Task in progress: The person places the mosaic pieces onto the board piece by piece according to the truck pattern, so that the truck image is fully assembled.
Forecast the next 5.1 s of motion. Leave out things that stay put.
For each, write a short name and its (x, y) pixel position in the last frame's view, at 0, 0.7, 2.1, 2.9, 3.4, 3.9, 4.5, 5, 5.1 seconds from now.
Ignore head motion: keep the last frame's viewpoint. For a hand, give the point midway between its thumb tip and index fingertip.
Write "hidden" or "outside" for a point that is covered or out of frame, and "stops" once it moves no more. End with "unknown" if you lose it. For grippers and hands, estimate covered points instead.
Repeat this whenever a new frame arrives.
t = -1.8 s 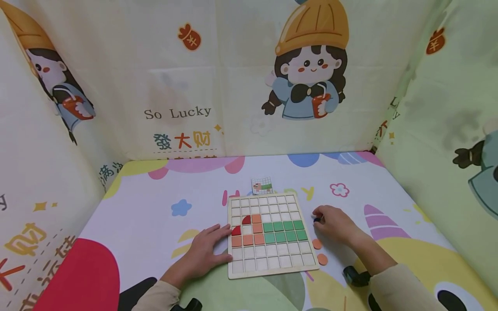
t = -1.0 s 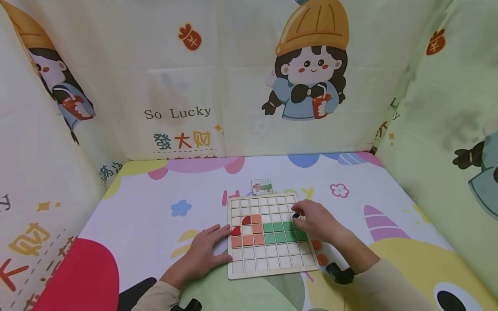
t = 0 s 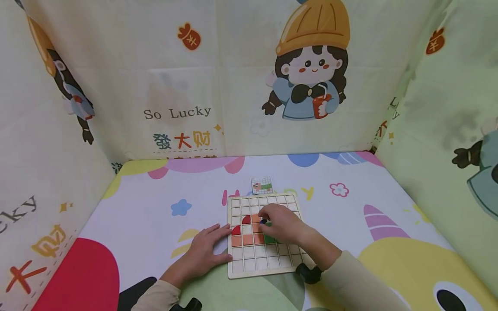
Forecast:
dark blue semicircle mosaic piece: (264, 221) (251, 226) (247, 231) stops
right hand: (259, 225) (245, 230) stops

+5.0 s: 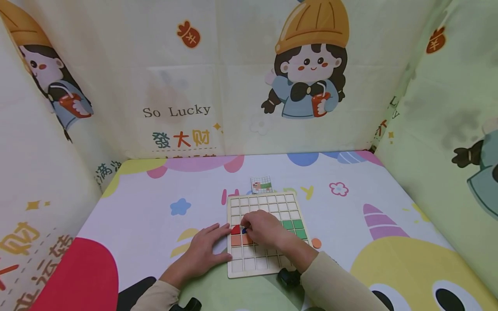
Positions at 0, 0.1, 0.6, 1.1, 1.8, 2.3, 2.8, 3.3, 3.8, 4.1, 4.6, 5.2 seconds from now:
orange round mosaic piece: (316, 244) (316, 244) (316, 244) (316, 244) (316, 244) (316, 244) (317, 243) (316, 240) (316, 239) (316, 238) (315, 236) (303, 235)
right hand: (243, 231) (243, 231) (248, 227) (264, 229) (298, 237) (312, 247) (317, 253) (315, 248) (315, 245) (313, 243) (313, 241) (301, 237)

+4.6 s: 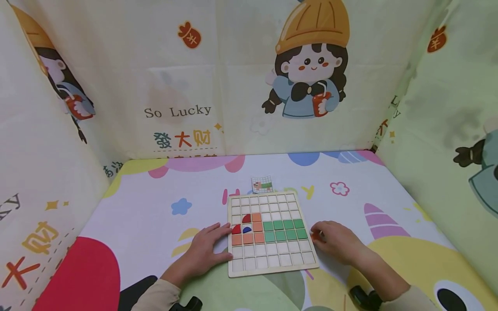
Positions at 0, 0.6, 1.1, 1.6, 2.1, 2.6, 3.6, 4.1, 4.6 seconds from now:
orange round mosaic piece: (315, 236) (304, 234) (282, 235) (260, 237) (249, 241) (248, 246) stops
right hand: (314, 240) (302, 237) (280, 237) (258, 240) (246, 244) (244, 248) (243, 252) stops

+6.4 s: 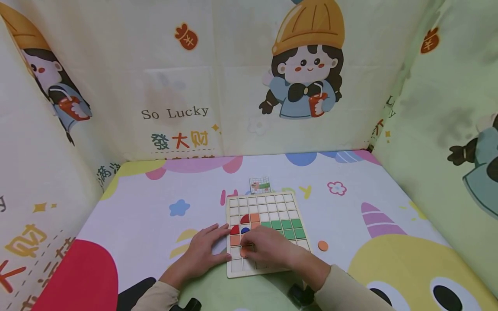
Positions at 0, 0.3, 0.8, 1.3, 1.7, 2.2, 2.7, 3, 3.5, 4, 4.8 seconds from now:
orange round mosaic piece: (323, 246) (323, 246) (323, 246) (323, 246) (323, 246) (323, 246) (323, 246) (323, 246) (322, 246) (320, 245) (305, 242)
right hand: (241, 255) (240, 255) (241, 256) (246, 255) (258, 249) (284, 243) (317, 245) (326, 249) (322, 249) (320, 250) (305, 245)

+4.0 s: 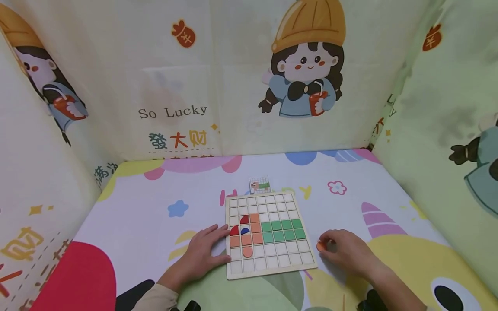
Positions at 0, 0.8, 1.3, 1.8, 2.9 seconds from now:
orange round mosaic piece: (321, 246) (305, 244) (295, 245) stops
right hand: (320, 251) (305, 246) (294, 248) (291, 249) (290, 252)

